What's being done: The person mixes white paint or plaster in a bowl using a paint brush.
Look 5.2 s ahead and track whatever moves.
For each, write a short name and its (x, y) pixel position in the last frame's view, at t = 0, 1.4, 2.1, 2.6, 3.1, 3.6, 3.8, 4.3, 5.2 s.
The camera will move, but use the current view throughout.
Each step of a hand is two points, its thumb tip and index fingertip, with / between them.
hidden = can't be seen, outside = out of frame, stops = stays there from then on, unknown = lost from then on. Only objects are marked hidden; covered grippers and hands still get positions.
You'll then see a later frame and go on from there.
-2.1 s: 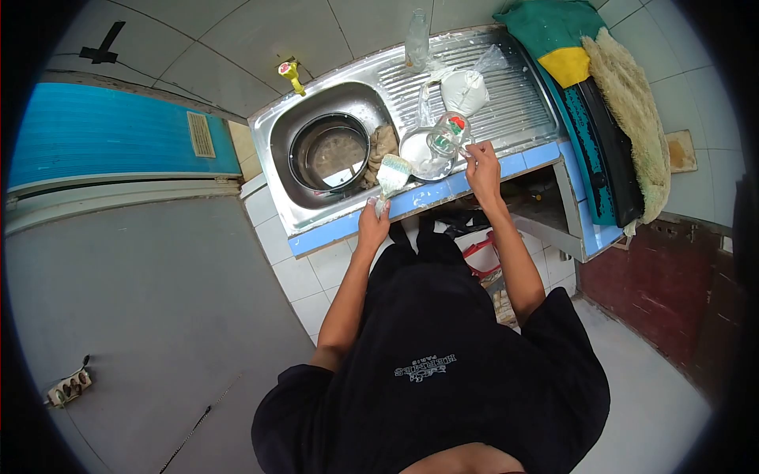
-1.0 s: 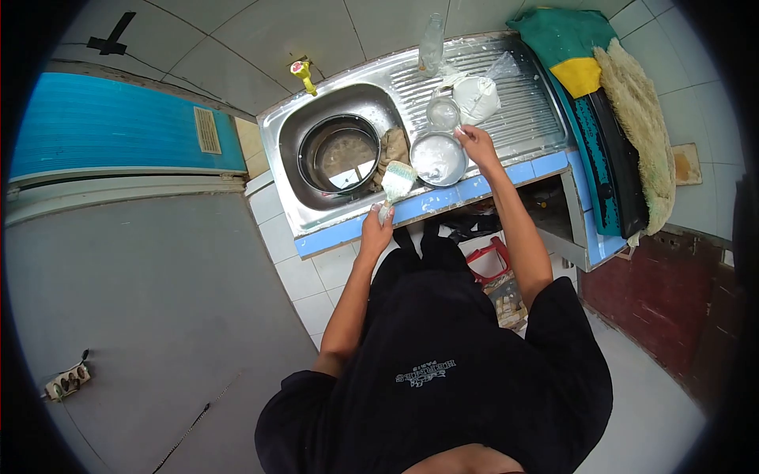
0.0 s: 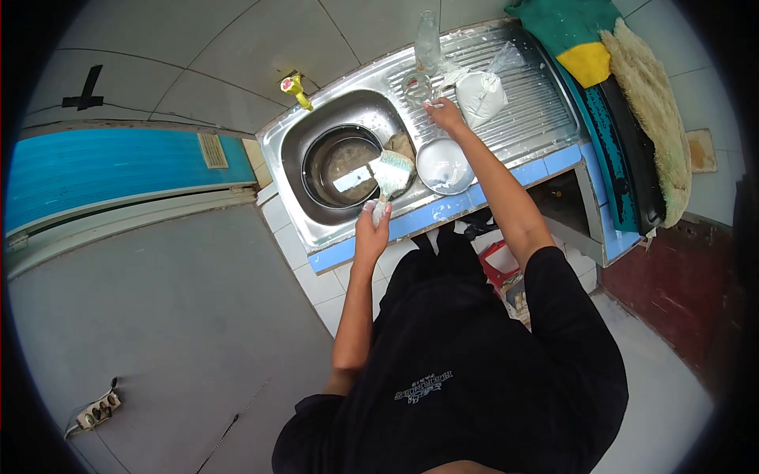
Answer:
paint brush with red-tipped handle: (389, 182) (452, 198) (460, 196) (464, 214) (474, 221) (470, 211) (472, 222) (459, 199) (463, 217)
small metal bowl of white mixture: (445, 166) (459, 202) stops
left hand: (387, 205)/(375, 201) (452, 213)/(450, 201) (458, 207)/(462, 199) (454, 223)/(459, 217) (474, 225)/(471, 222) (470, 217)/(474, 210) (465, 231)/(470, 223) (461, 197)/(454, 197) (461, 221)/(461, 217)
right hand: (422, 104)/(429, 105) (479, 218)/(486, 205) stops

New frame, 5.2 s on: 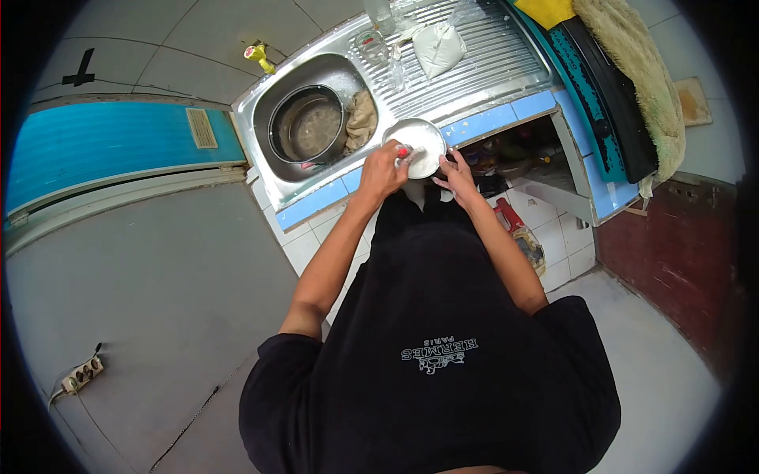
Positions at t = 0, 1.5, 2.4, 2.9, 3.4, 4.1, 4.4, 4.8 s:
paint brush with red-tipped handle: (412, 153) (416, 160) (400, 151) (390, 136) (407, 154) (416, 159) (412, 140) (407, 161)
left hand: (409, 157)/(409, 153) (415, 168)/(413, 161) (394, 142)/(389, 147) (383, 131)/(380, 139) (402, 146)/(396, 148) (409, 162)/(411, 156) (408, 152)/(410, 144) (399, 165)/(402, 156)

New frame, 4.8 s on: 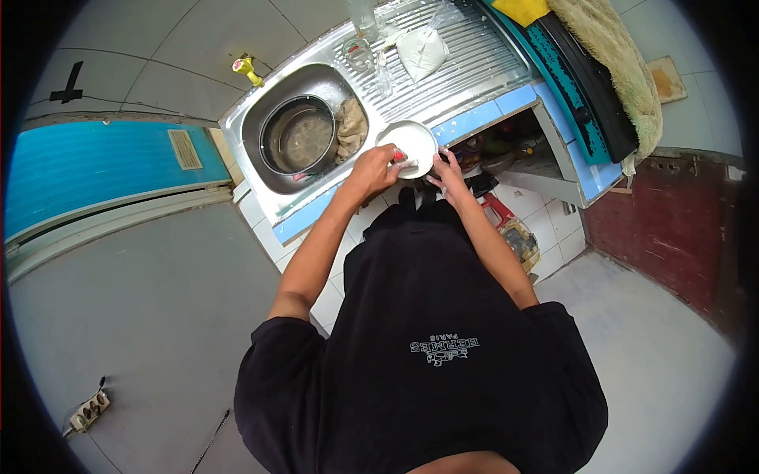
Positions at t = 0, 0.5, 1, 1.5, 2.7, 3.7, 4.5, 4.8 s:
paint brush with red-tipped handle: (406, 162) (406, 138) (410, 147) (405, 156) (408, 160) (402, 162) (389, 141) (386, 148)
left hand: (398, 166)/(400, 157) (401, 136)/(398, 135) (404, 154)/(412, 144) (397, 156)/(399, 149) (407, 161)/(402, 155) (395, 167)/(396, 159) (388, 150)/(385, 145) (384, 156)/(380, 152)

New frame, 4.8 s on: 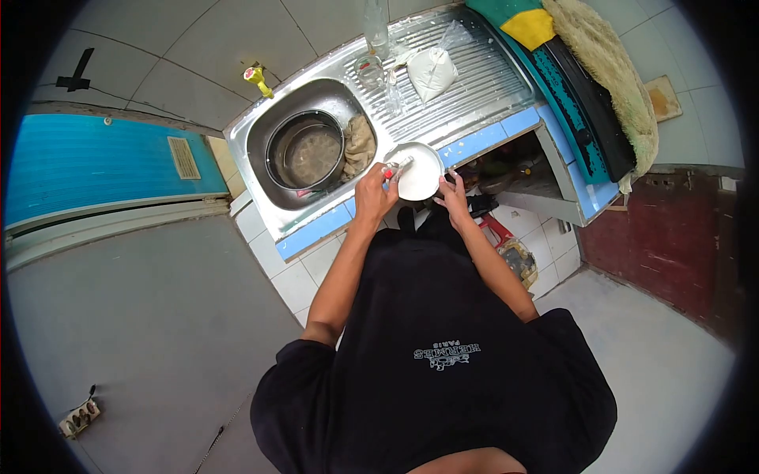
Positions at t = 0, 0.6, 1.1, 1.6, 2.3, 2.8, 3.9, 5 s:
paint brush with red-tipped handle: (398, 167) (390, 167) (383, 170) (383, 172) (385, 173) (386, 174) (386, 176) (393, 175)
clear glass mug with red and green print: (370, 71) (370, 71) (370, 71) (392, 76) (431, 137) (425, 140) (404, 99) (372, 72)
left hand: (396, 175)/(393, 171) (388, 176)/(387, 169) (379, 176)/(377, 170) (375, 172)/(371, 171) (370, 169)/(372, 175) (370, 168)/(375, 174) (378, 172)/(375, 173) (389, 175)/(385, 175)
right hand: (443, 175)/(448, 171) (383, 84)/(393, 82) (374, 82)/(377, 84) (404, 90)/(400, 99) (445, 159)/(445, 156) (443, 162)/(444, 158) (418, 116)/(417, 125) (377, 85)/(385, 88)

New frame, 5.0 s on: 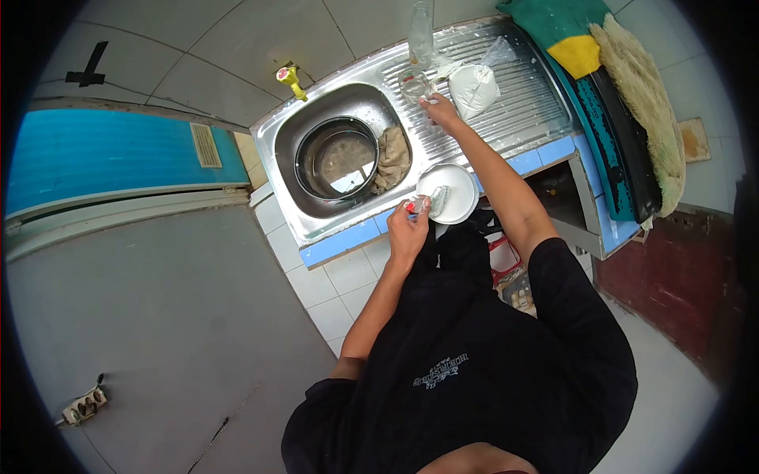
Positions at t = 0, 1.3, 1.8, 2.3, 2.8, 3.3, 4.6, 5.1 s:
paint brush with red-tipped handle: (431, 201) (467, 207) (459, 194) (453, 194) (453, 211) (457, 190) (445, 180) (461, 204)
left hand: (427, 202)/(423, 200) (461, 218)/(463, 208) (454, 202)/(458, 194) (445, 198)/(452, 191) (450, 217)/(448, 211) (451, 195)/(454, 189) (440, 188)/(440, 184) (449, 209)/(460, 202)
right hand: (418, 99)/(424, 101) (474, 209)/(475, 197) stops

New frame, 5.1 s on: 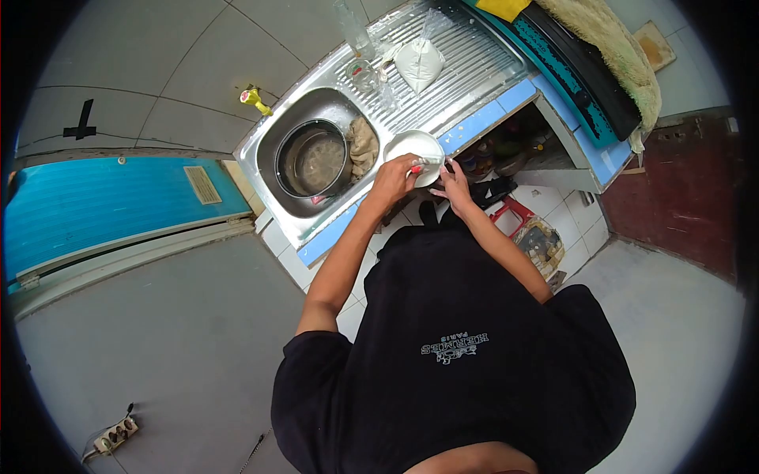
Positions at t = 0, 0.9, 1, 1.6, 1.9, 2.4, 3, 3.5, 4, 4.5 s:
paint brush with red-tipped handle: (425, 164) (415, 169) (419, 169) (413, 163) (401, 155) (401, 154) (396, 168) (390, 172) stops
clear glass mug with red and green print: (362, 76) (362, 76) (362, 76) (362, 76) (362, 76) (362, 76) (362, 76) (362, 76) (381, 89) (416, 125)
left hand: (415, 172)/(423, 162) (419, 174)/(413, 171) (419, 169)/(413, 170) (410, 158)/(406, 163) (397, 157)/(392, 153) (397, 162)/(397, 154) (393, 176)/(390, 169) (383, 179)/(381, 175) (363, 173)/(368, 174) (370, 173)/(376, 173)
right hand: (441, 167)/(443, 157) (440, 166)/(448, 161) (440, 166)/(449, 161) (440, 167)/(451, 162) (441, 167)/(451, 161) (443, 168)/(447, 159) (395, 92)/(401, 87) (366, 85)/(369, 89) (398, 102)/(398, 101) (440, 142)/(438, 135)

